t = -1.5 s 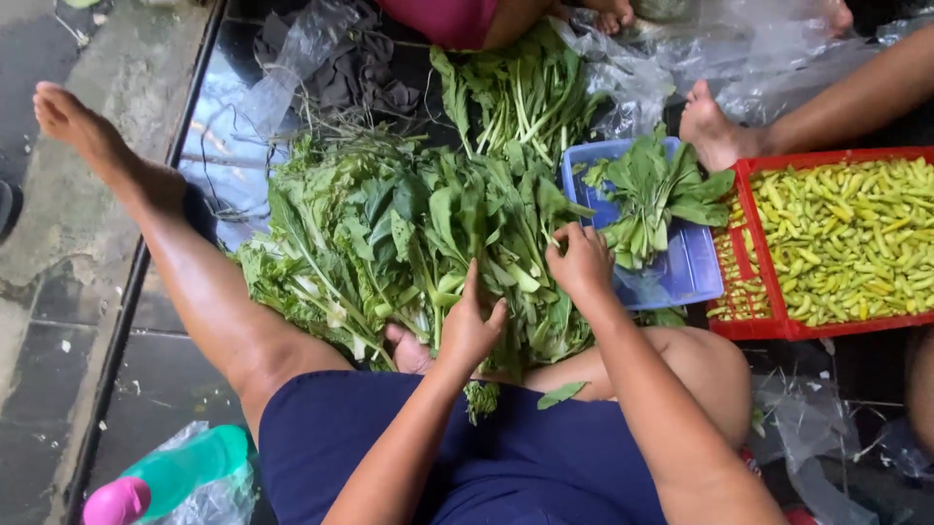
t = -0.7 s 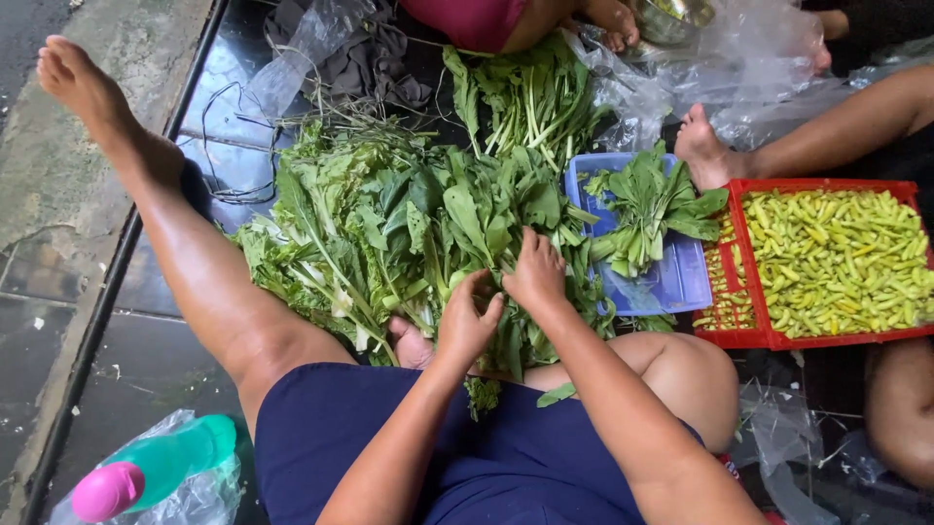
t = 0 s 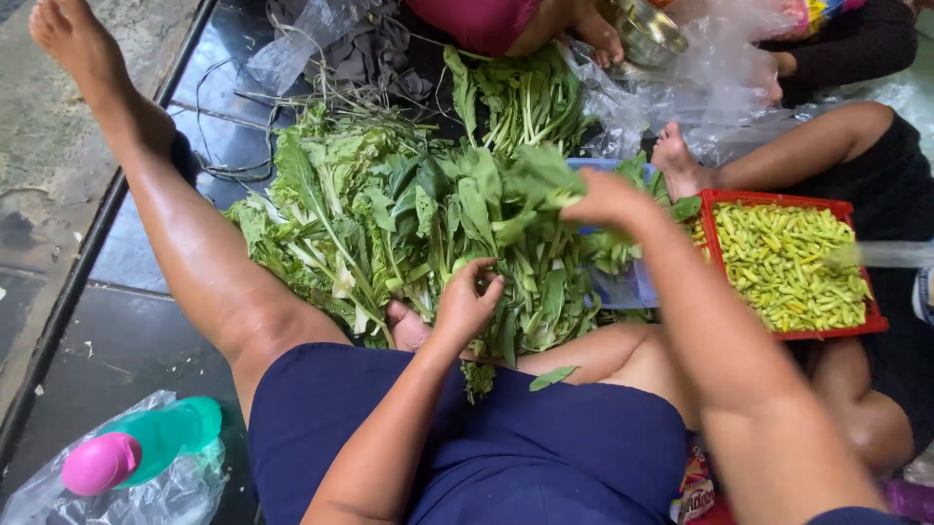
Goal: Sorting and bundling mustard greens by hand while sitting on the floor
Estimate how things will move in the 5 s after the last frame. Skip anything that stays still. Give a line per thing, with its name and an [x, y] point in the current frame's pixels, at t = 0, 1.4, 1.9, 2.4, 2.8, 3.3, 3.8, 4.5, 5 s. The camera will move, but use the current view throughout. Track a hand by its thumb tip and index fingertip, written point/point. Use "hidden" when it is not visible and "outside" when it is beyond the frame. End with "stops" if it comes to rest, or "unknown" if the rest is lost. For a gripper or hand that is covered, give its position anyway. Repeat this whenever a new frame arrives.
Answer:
bunch of mustard greens: [537, 190] [544, 318] [567, 329] [571, 332] [529, 336] [511, 352] [503, 351] [505, 347] [499, 344]
left hand: [500, 283]/[492, 264] [538, 333]/[526, 349] [542, 340]/[527, 323] [511, 291]/[509, 291] [529, 386]/[527, 371] [533, 347]/[546, 356] [528, 376]/[547, 383] [507, 338]/[534, 348] [530, 360]/[545, 372]
right hand: [558, 230]/[579, 188] [593, 346]/[598, 326] [604, 369]/[611, 341] [611, 363]/[617, 332] [625, 314]/[634, 285] [557, 358]/[553, 336] [524, 341]/[529, 341] [559, 327]/[559, 322] [527, 316]/[524, 308]

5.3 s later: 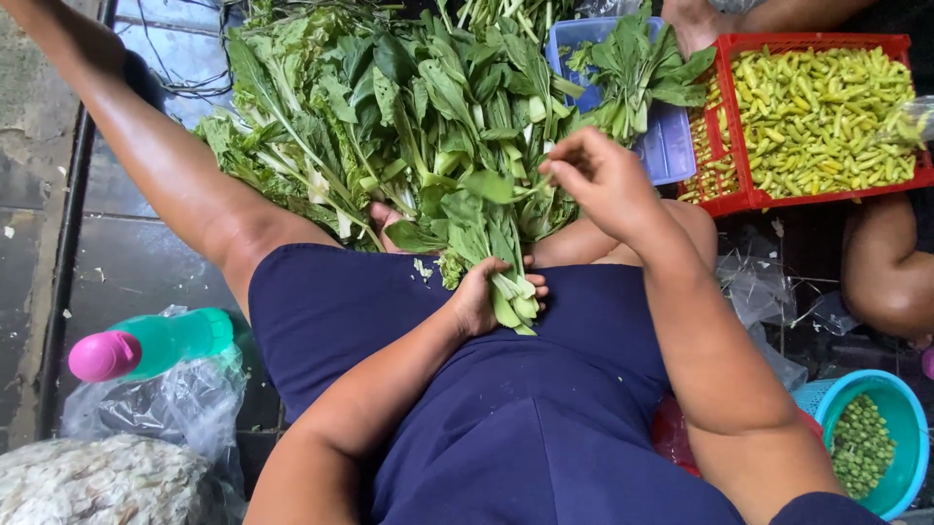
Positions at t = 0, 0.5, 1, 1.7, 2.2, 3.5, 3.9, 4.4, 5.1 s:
bunch of mustard greens: [490, 255] [482, 226] [378, 249] [432, 242] [461, 233] [474, 209] [459, 219] [482, 200] [649, 303]
thin tying string: hidden hidden hidden hidden hidden [675, 257] [706, 235] [786, 176] [571, 289]
left hand: [508, 264]/[534, 257] [514, 232]/[520, 246] [395, 237]/[400, 240] [442, 245]/[470, 254] [491, 250]/[503, 255] [483, 245]/[488, 238] [474, 254]/[483, 258] [506, 259]/[522, 235] [657, 355]/[612, 291]
right hand: [553, 168]/[551, 156] [570, 265]/[569, 244] [470, 278]/[507, 263] [566, 208]/[556, 199] [474, 327]/[489, 275] [692, 265]/[694, 266] [776, 244]/[778, 245] [846, 210]/[850, 196] [662, 351]/[677, 348]

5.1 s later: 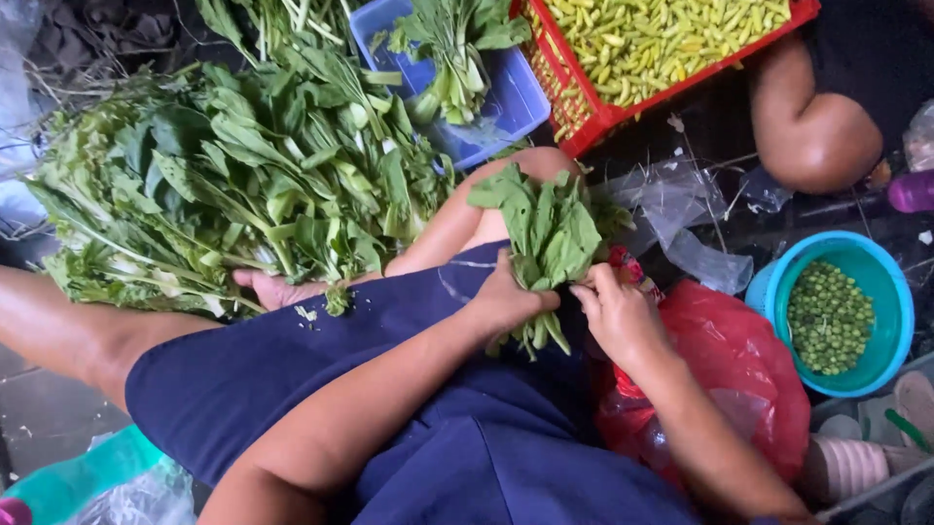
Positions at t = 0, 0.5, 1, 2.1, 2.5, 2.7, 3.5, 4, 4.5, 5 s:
bunch of mustard greens: [544, 251] [528, 250] [527, 257] [548, 252] [554, 250] [558, 261] [562, 257] [564, 256] [559, 263] [553, 264]
thin tying string: [464, 268] [458, 264] [501, 266] [549, 297] [547, 289] [561, 300] [552, 302] [549, 298] [560, 284] [555, 301]
left hand: [563, 303]/[512, 251] [528, 302]/[506, 269] [474, 260]/[477, 243] [549, 315]/[561, 299] [552, 309]/[548, 308] [553, 314]/[548, 314] [556, 317]/[550, 320] [557, 315]/[553, 316] [542, 304]/[539, 301] [533, 302]/[526, 291]
right hand: [574, 294]/[588, 284] [534, 308]/[519, 296] [533, 297]/[519, 272] [560, 307]/[567, 279] [558, 296]/[556, 277] [568, 302]/[573, 294] [555, 299]/[553, 294] [545, 307]/[546, 295] [575, 285]/[575, 277] [566, 305]/[574, 300]

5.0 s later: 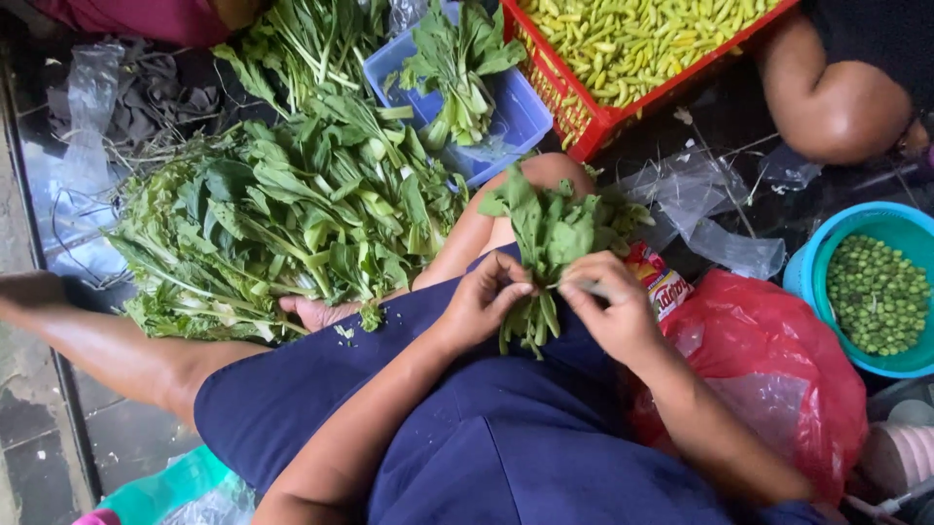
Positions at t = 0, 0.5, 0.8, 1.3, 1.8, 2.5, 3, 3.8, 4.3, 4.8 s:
bunch of mustard greens: [543, 251] [545, 245] [544, 244] [541, 244] [542, 240] [545, 242] [546, 243] [446, 4] [421, 43] hidden
thin tying string: [549, 286] [532, 277] [534, 278] [535, 283] [535, 280] [538, 281] [543, 280] hidden hidden hidden
left hand: [530, 290]/[523, 280] [539, 296]/[531, 291] [540, 294]/[529, 290] [535, 289]/[531, 283] [529, 289]/[515, 232] [535, 286]/[531, 288] [514, 302]/[505, 272] [346, 262]/[325, 245] [330, 258]/[291, 248] [324, 264]/[276, 248]
right hand: [558, 287]/[564, 281] [542, 279]/[538, 274] [547, 278]/[542, 275] [538, 289]/[542, 287] [545, 283]/[546, 277] [552, 286]/[543, 289] [567, 288]/[585, 292] [456, 22]/outside [367, 207]/[378, 176] [328, 179]/[345, 166]

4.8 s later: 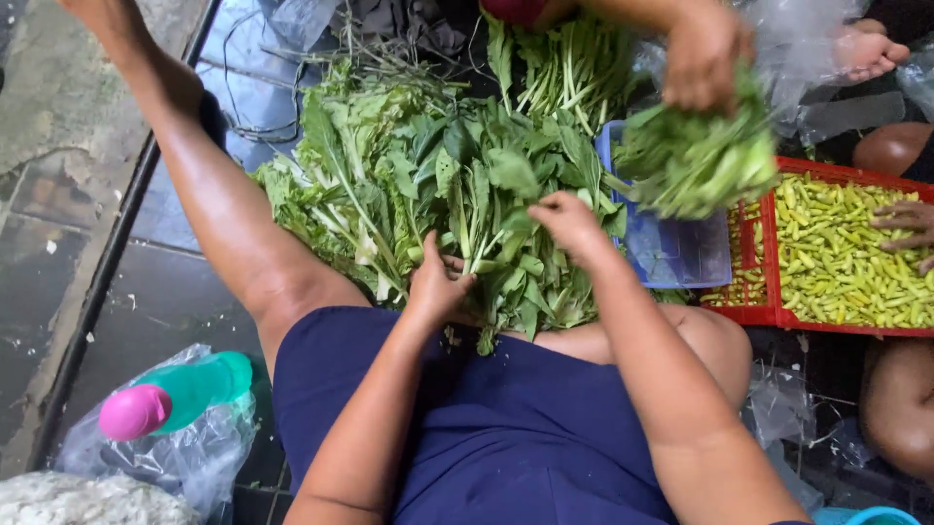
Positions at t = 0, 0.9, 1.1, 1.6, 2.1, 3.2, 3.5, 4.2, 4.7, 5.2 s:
large leafy mustard stalk: [467, 219] [457, 167] [398, 154] [406, 153] stops
small bunch of mustard greens: hidden hidden hidden [518, 183] [529, 174] [608, 141] [570, 184] [706, 156] [706, 181] [659, 226]
left hand: [473, 283]/[434, 235] [464, 234]/[473, 254] [420, 217]/[428, 234] [437, 244]/[406, 253] [415, 240]/[394, 226] [492, 180]/[502, 177] [552, 240]/[531, 231] [594, 183]/[599, 189] [534, 228]/[522, 181] [499, 227]/[490, 206]
right hand: [526, 212]/[538, 206] [621, 196]/[632, 193] [588, 213]/[605, 199] [494, 212]/[527, 205] [527, 190]/[549, 189] [620, 153]/[604, 156] [565, 204]/[559, 201] [668, 187]/[687, 165] [692, 195]/[688, 186] [695, 206]/[678, 208]

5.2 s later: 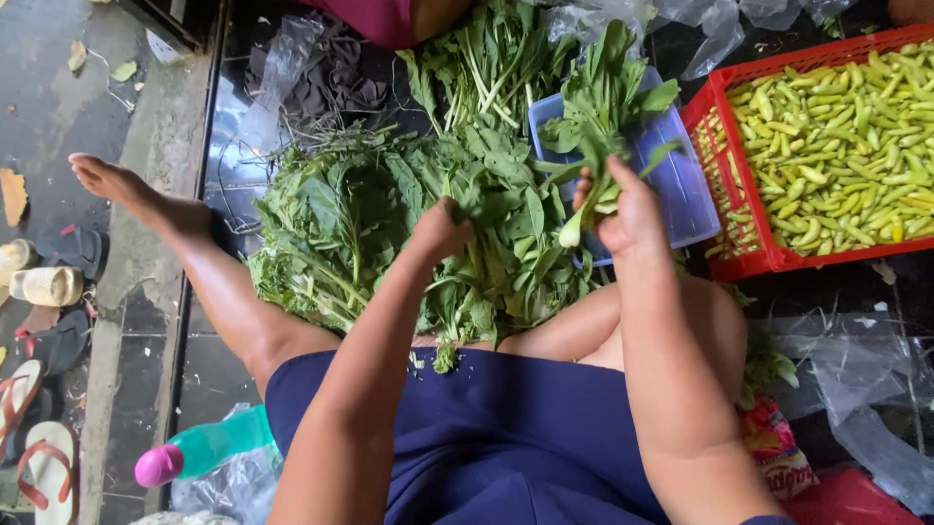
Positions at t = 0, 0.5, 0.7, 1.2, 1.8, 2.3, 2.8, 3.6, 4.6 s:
small bunch of mustard greens: [598, 190] [588, 214] [597, 227] [479, 261] [439, 303] [423, 310] [396, 297] [389, 305] [397, 304]
mustard green sprig: hidden hidden hidden hidden hidden hidden [491, 213] [487, 190] [443, 229]
left hand: [469, 235]/[456, 217] [482, 247]/[453, 217] [455, 244]/[438, 196] [431, 282]/[442, 296] [448, 319]/[454, 308] [448, 310]/[453, 312] [428, 317]/[426, 316] [425, 315]/[430, 322] [431, 310]/[432, 303]
right hand: [626, 156]/[615, 163] [601, 185]/[584, 195] [607, 195]/[589, 204] [473, 241]/[473, 246] [479, 232]/[498, 206] [435, 305]/[447, 279] [470, 242]/[505, 223] [482, 219]/[515, 213] [452, 255]/[459, 238]

